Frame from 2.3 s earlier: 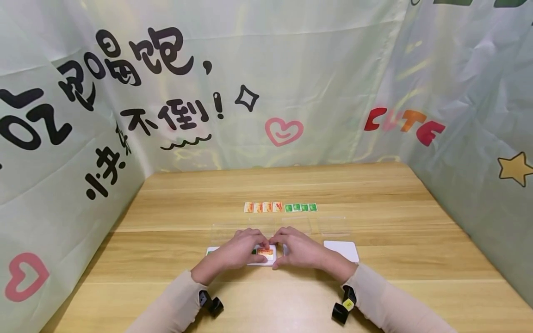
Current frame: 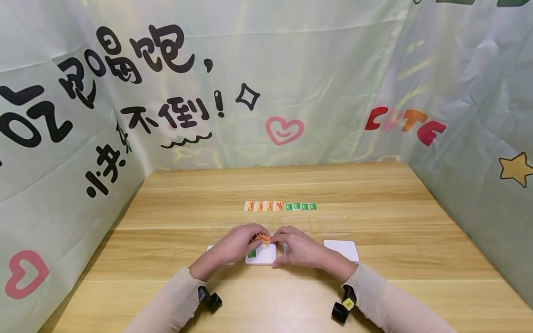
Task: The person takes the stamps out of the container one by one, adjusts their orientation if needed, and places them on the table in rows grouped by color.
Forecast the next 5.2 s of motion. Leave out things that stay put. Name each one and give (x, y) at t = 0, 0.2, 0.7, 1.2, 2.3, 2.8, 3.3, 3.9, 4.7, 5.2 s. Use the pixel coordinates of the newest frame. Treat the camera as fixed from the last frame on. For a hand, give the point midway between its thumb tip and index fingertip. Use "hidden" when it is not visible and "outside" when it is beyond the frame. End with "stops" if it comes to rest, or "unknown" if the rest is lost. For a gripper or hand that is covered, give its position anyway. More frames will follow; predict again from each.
orange and white stamp: (264, 240) (263, 237) (259, 230) (253, 225) (242, 211) (239, 206) stops
left hand: (271, 241) (270, 238) (264, 231) (258, 226) (245, 211) (243, 207) (242, 204) (243, 203) stops

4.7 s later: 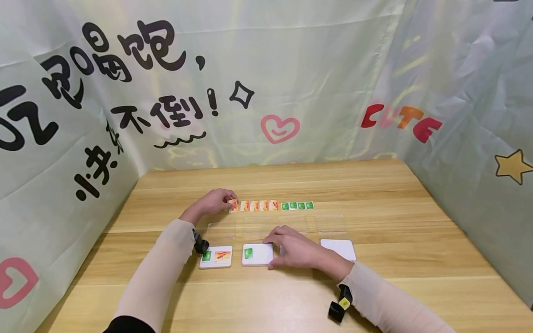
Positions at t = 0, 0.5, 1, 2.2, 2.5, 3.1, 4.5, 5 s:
left hand: (240, 205) (242, 205) (242, 205) (239, 203) (238, 206) (239, 216) (247, 246) (249, 252)

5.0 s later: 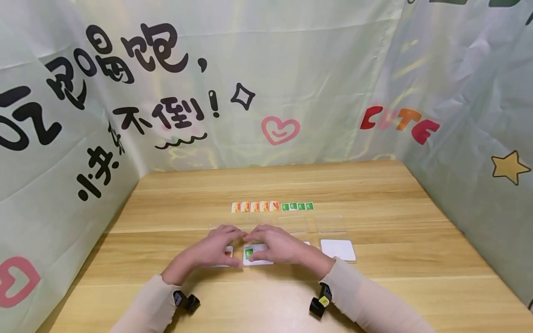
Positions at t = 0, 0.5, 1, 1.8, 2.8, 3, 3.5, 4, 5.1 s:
green stamp: (249, 253) (249, 253) (249, 253) (250, 253) (253, 254) (254, 254) (255, 253) (257, 249) (267, 230)
right hand: (250, 250) (250, 255) (251, 257) (252, 257) (256, 258) (256, 257) (257, 255) (258, 250) (269, 229)

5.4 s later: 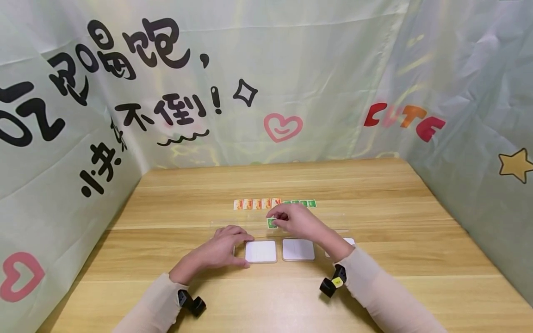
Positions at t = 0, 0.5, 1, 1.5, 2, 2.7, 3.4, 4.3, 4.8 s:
green stamp: (272, 223) (283, 213) (296, 205) (307, 201) (314, 198) (319, 197) (321, 200) stops
right hand: (274, 222) (285, 211) (299, 203) (310, 199) (318, 197) (324, 195) (325, 198) stops

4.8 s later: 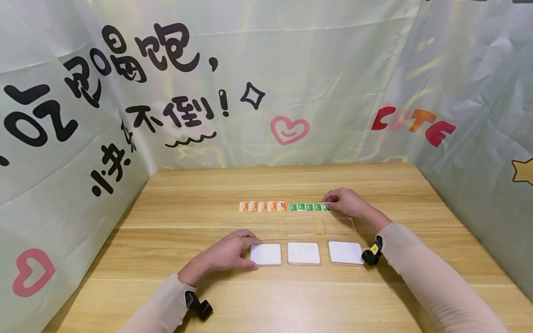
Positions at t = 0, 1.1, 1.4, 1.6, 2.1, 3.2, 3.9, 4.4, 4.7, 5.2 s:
left hand: (263, 257) (264, 256) (263, 255) (262, 254) (256, 250) (241, 251) (235, 254) stops
right hand: (330, 204) (331, 203) (328, 202) (327, 202) (318, 207) (279, 229) (252, 243) (243, 246) (240, 249) (238, 253)

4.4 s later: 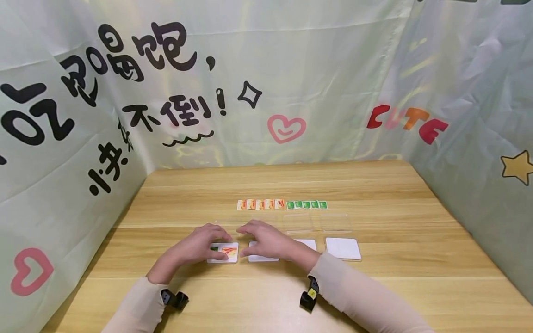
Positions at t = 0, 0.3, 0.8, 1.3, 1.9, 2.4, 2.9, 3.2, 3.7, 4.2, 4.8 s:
orange and white stamp: (229, 251) (229, 251) (229, 251) (229, 251) (229, 251) (228, 252) (228, 250) (228, 248) (228, 248) (227, 244) (227, 235)
left hand: (234, 252) (235, 252) (236, 253) (236, 253) (235, 255) (233, 257) (233, 255) (233, 253) (232, 250) (231, 245) (229, 236)
right hand: (241, 244) (239, 247) (236, 250) (236, 254) stops

